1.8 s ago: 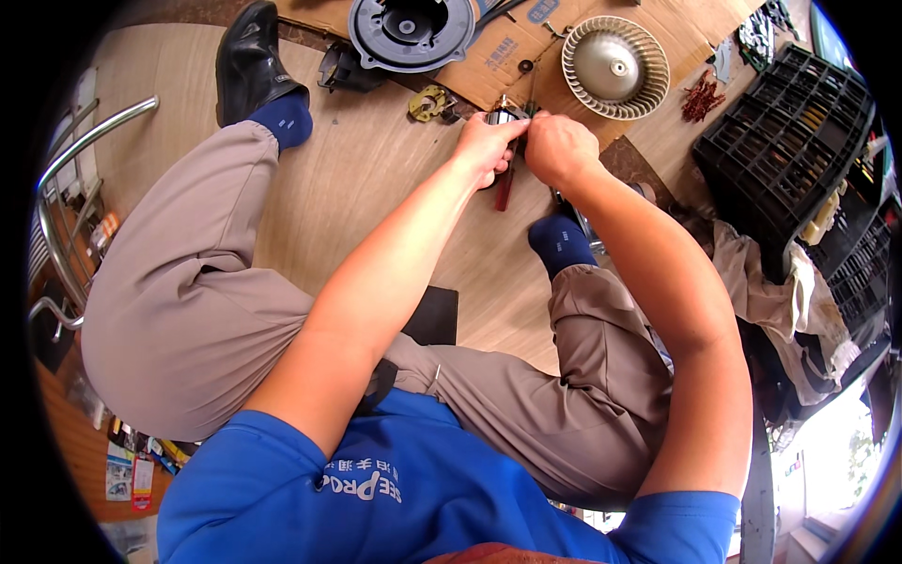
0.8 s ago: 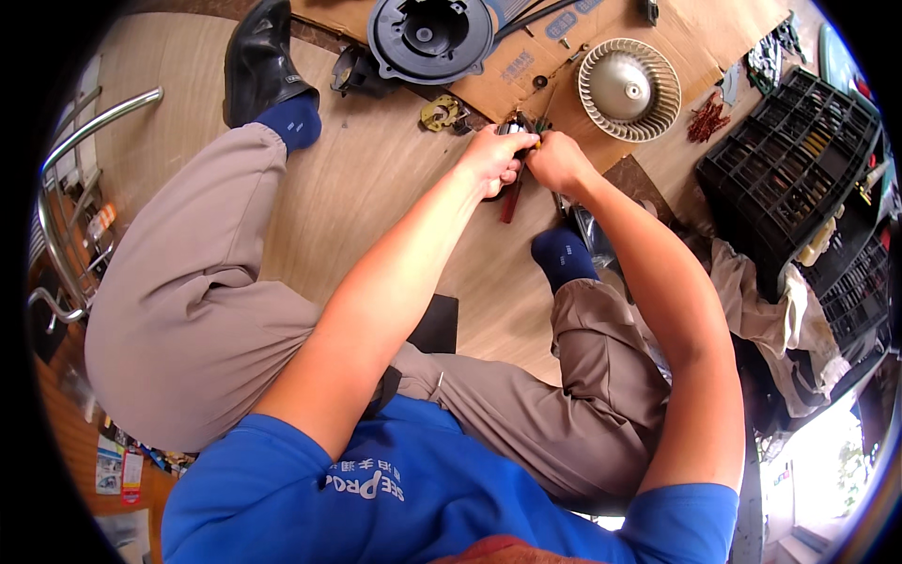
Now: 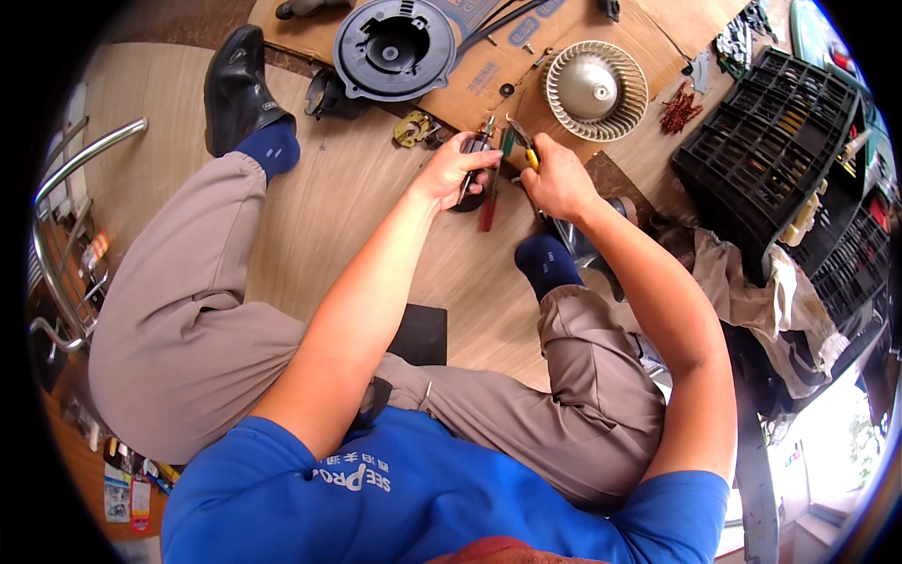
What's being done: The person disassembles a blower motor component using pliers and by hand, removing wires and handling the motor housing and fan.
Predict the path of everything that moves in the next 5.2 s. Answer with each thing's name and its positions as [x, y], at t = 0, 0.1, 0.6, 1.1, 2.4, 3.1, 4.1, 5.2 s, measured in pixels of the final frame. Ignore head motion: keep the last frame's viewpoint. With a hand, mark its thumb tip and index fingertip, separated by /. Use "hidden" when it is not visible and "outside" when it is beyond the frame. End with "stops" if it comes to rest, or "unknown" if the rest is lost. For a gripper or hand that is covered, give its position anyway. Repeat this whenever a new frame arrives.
metal motor armature with shaft: [476, 149] [484, 150] [498, 136] [499, 138] [487, 133] [513, 404] [381, 409] [390, 447]
yellow-handled pliers: [527, 148] [535, 146] [539, 151] [535, 154] [681, 141] [653, 353] [483, 424] [474, 422]
left hand: [498, 153]/[488, 141] [486, 133]/[493, 136] [502, 111]/[506, 111] [503, 107]/[510, 109] [464, 94]/[499, 116] [562, 446]/[585, 354] [414, 461]/[422, 352] [418, 485]/[427, 416]
right hand: [533, 167]/[542, 153] [527, 180]/[521, 172] [545, 175]/[522, 174] [535, 172]/[510, 175] [663, 149]/[662, 154] [622, 385]/[717, 336] [515, 417]/[598, 438] [504, 409]/[565, 448]

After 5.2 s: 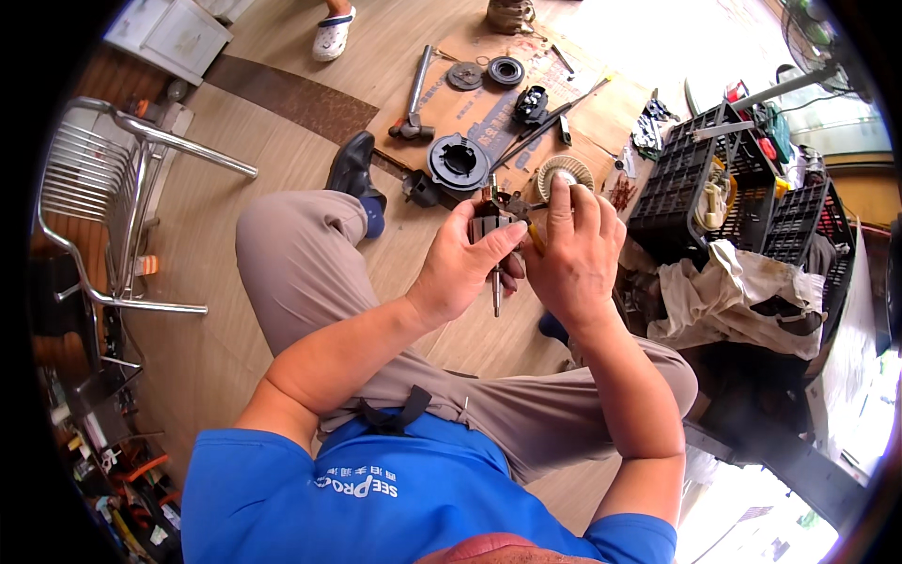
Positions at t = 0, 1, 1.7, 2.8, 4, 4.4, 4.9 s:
metal motor armature with shaft: [493, 227] [485, 230] [489, 230] [496, 227] [495, 232] [487, 221] [486, 207]
yellow-handled pliers: [530, 223] [524, 226] [531, 231] [543, 231] [531, 230] [531, 234] [536, 243]
left hand: [511, 226]/[510, 216] [511, 230]/[497, 218] [511, 233]/[502, 222] [514, 223]/[515, 216] [517, 237]/[503, 215] [505, 233]/[492, 205] [501, 225]/[495, 194]
right hand: [542, 233]/[560, 177] [535, 233]/[545, 191] [528, 250]/[531, 242] [547, 252]/[557, 202] [537, 235]/[548, 217] [528, 252]/[543, 227] [525, 273]/[517, 266]

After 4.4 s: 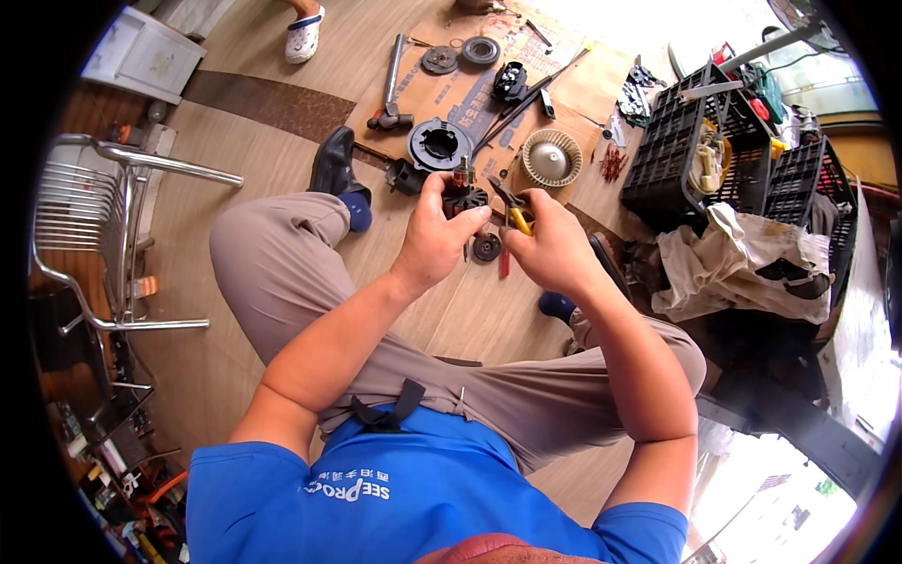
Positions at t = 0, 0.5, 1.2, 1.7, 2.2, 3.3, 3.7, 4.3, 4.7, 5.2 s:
metal motor armature with shaft: [467, 202] [465, 187] [486, 202] [456, 178] [451, 189] [449, 187] [446, 187] [448, 194] [468, 185] [477, 196]
yellow-handled pliers: [514, 210] [518, 218] [504, 231] [492, 232] [482, 239] [477, 238] [470, 235] [482, 228] [526, 196] [507, 214]
left hand: [485, 212]/[471, 184] [483, 204]/[473, 173] [453, 170]/[483, 183] [440, 171]/[458, 145] [436, 165]/[457, 161] [433, 161]/[450, 159] [426, 164]/[440, 159] [422, 159]/[455, 165] [432, 163]/[481, 156] [479, 209]/[490, 175]
right hand: [512, 229]/[526, 203] [508, 251]/[501, 245] [498, 264]/[495, 244] [501, 264]/[514, 203] [483, 274]/[480, 240] [495, 276]/[490, 214] [492, 270]/[482, 212] [500, 257]/[487, 221] [536, 232]/[537, 196] [533, 233]/[534, 182]

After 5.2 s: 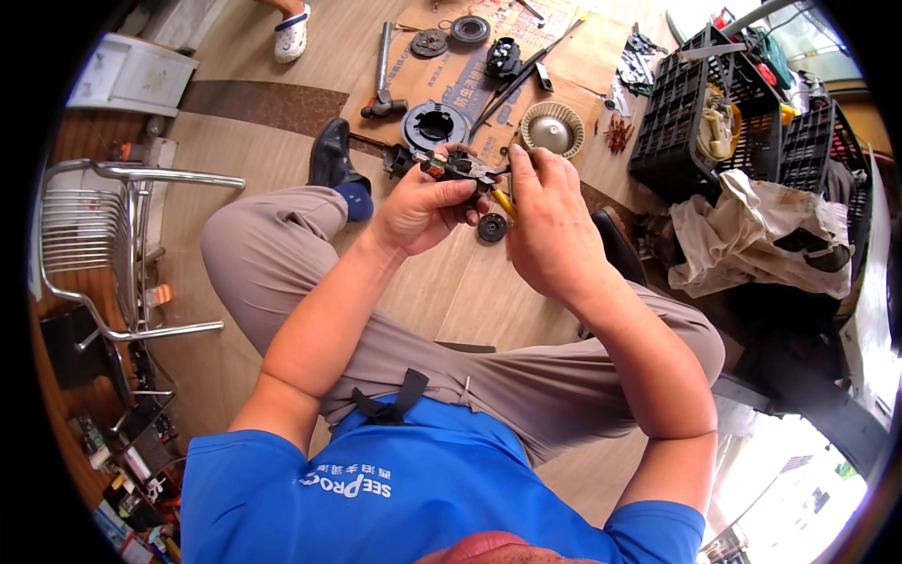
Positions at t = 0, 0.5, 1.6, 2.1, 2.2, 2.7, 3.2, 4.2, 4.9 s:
metal motor armature with shaft: [464, 172] [467, 174] [458, 190] [454, 183] [454, 183] [454, 189] [465, 196] [459, 208] [440, 222]
yellow-handled pliers: [498, 189] [499, 188] [500, 205] [499, 206] [499, 205] [493, 207] [504, 205] [510, 184] [504, 195]
left hand: [465, 185]/[477, 149] [474, 185]/[483, 155] [496, 202]/[478, 175] [483, 191]/[478, 174] [484, 191]/[476, 173] [493, 200]/[464, 172] [488, 196]/[481, 179] [470, 194]/[481, 184] [454, 183]/[479, 217]
right hand: [527, 208]/[523, 152] [527, 208]/[530, 153] [519, 230]/[518, 175] [518, 234]/[517, 175] [518, 234]/[517, 175] [517, 240]/[513, 182] [508, 245]/[504, 203] [535, 200]/[532, 153] [534, 207]/[519, 167]

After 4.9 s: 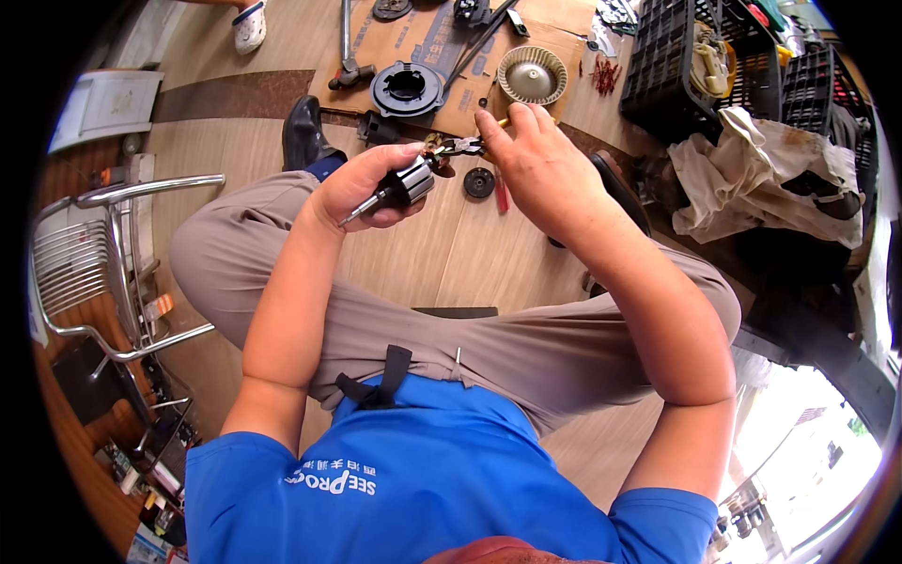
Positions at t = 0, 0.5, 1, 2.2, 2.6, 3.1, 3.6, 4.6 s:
metal motor armature with shaft: [406, 183] [392, 220] [384, 194] [403, 202] [412, 214] [403, 193] [406, 201] [404, 202]
yellow-handled pliers: [476, 145] [470, 189] [467, 172] [461, 196] [461, 206] [518, 187] [469, 200] [479, 186]
left hand: [414, 139]/[450, 172] [398, 239]/[428, 211] [406, 221]/[416, 192] [405, 237]/[412, 199] [404, 229]/[414, 171] [395, 214]/[411, 145] [399, 217]/[411, 161] [418, 226]/[391, 199]
right hand: [511, 154]/[489, 113] [504, 185]/[478, 140] [507, 171]/[476, 124] [501, 198]/[471, 155] [498, 210]/[475, 172] [536, 208]/[529, 198] [507, 208]/[474, 165] [508, 207]/[497, 174]

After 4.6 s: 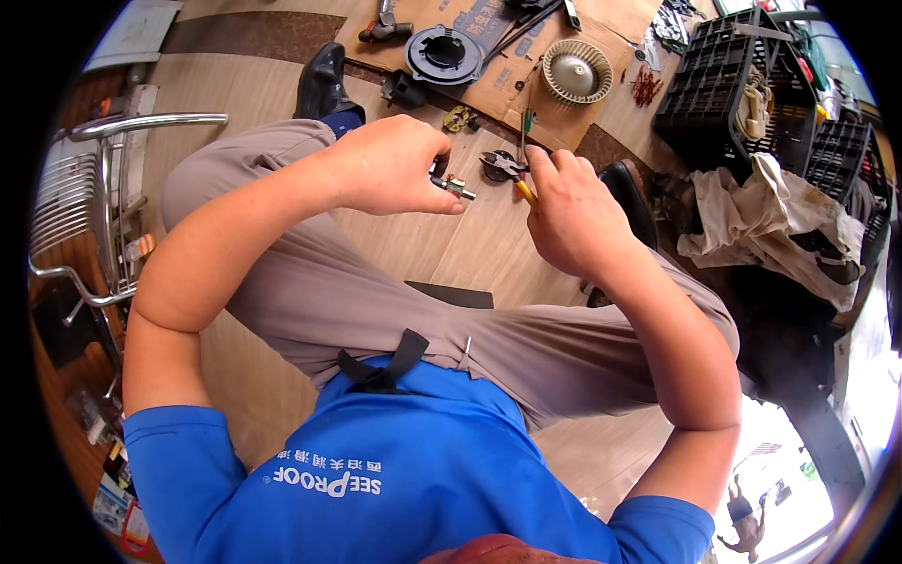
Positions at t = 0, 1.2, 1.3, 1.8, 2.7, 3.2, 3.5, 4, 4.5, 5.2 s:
metal motor armature with shaft: [438, 179] [451, 199] [463, 205] [441, 135] [446, 101] [425, 22] outside outside outside [455, 28]
yellow-handled pliers: [519, 178] [499, 201] [508, 209] [527, 193] [527, 192] [601, 156] [567, 183] [553, 163] [552, 146] hidden
left hand: [451, 208]/[424, 173] [469, 229]/[442, 181] [473, 229]/[446, 179] [464, 180]/[459, 112] [462, 93]/[471, 78] [457, 32]/[452, 11] outside outside outside outside/[472, 6]
right hand: [544, 205]/[538, 169] [529, 212]/[525, 184] [529, 213]/[527, 190] [555, 210]/[557, 195] [557, 212]/[555, 200] [594, 181]/[611, 171] [560, 200]/[579, 197] [554, 164]/[572, 176] [546, 146]/[578, 156] [508, 14]/[444, 7]

